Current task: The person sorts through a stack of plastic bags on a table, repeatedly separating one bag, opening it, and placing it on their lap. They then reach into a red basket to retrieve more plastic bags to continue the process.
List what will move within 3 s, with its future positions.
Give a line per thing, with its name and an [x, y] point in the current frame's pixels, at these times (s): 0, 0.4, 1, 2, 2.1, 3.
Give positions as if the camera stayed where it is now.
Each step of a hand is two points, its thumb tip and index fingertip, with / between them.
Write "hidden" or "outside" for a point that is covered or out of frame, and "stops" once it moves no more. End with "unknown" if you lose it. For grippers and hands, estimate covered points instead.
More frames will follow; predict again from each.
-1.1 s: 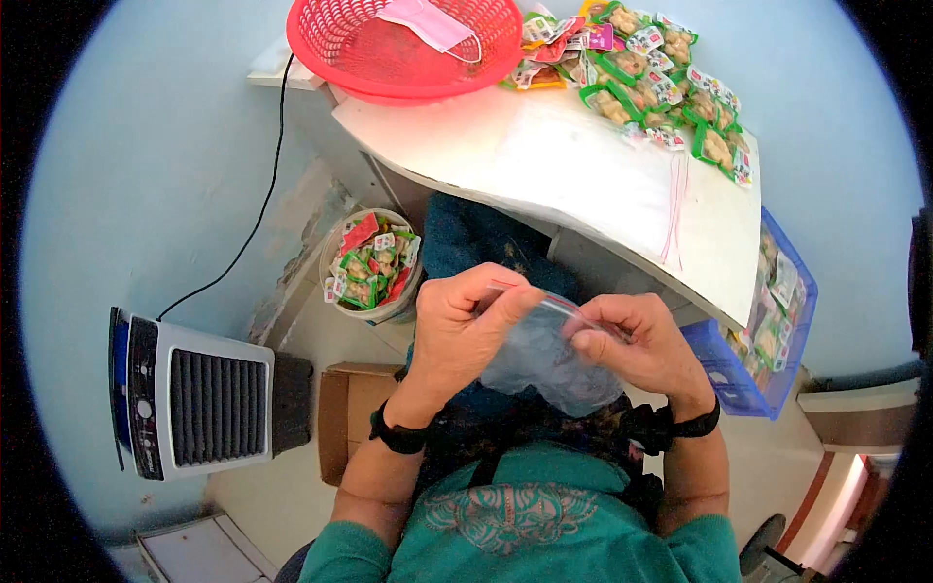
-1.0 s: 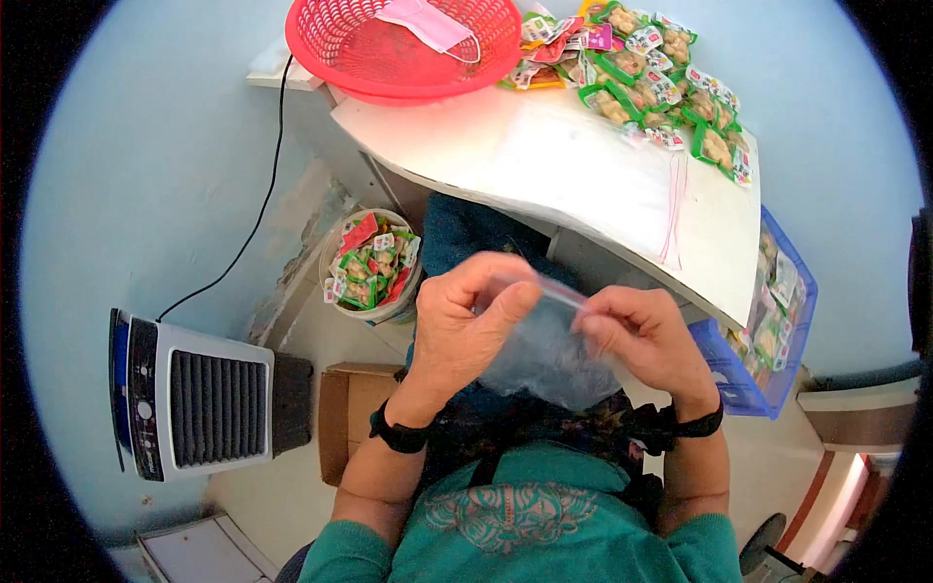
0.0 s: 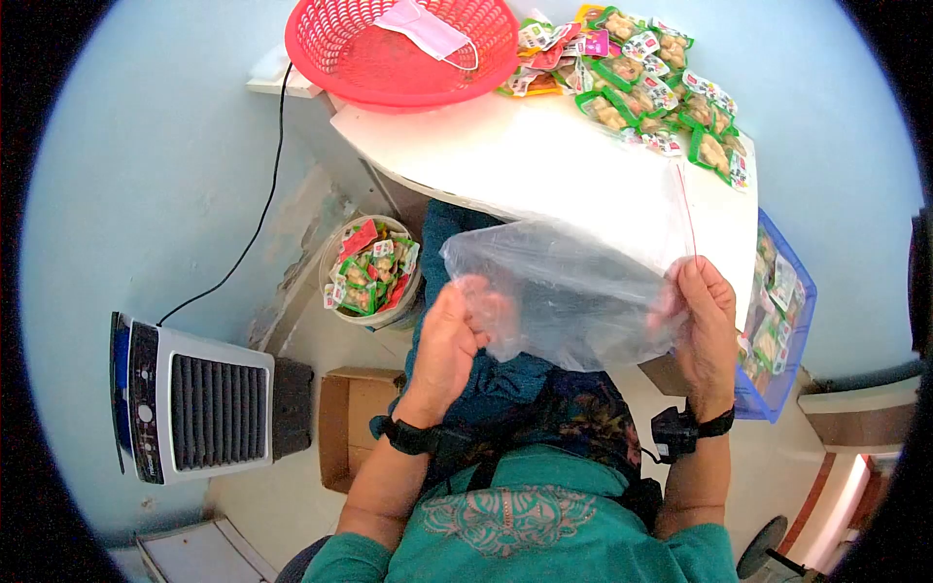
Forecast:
clear plastic zip bag with red seal line: [571, 289] [587, 268] [594, 215] [576, 178] [578, 180] [602, 180]
left hand: [462, 291]/[480, 282] [486, 313]/[489, 311] [474, 235]/[483, 226] [484, 168]/[478, 150] [484, 170]/[480, 151] [559, 152]/[561, 133]
right hand: [692, 260]/[670, 277] [704, 257]/[682, 267] [709, 223]/[695, 225] [649, 193]/[665, 167] [650, 194]/[660, 171] [652, 200]/[659, 182]

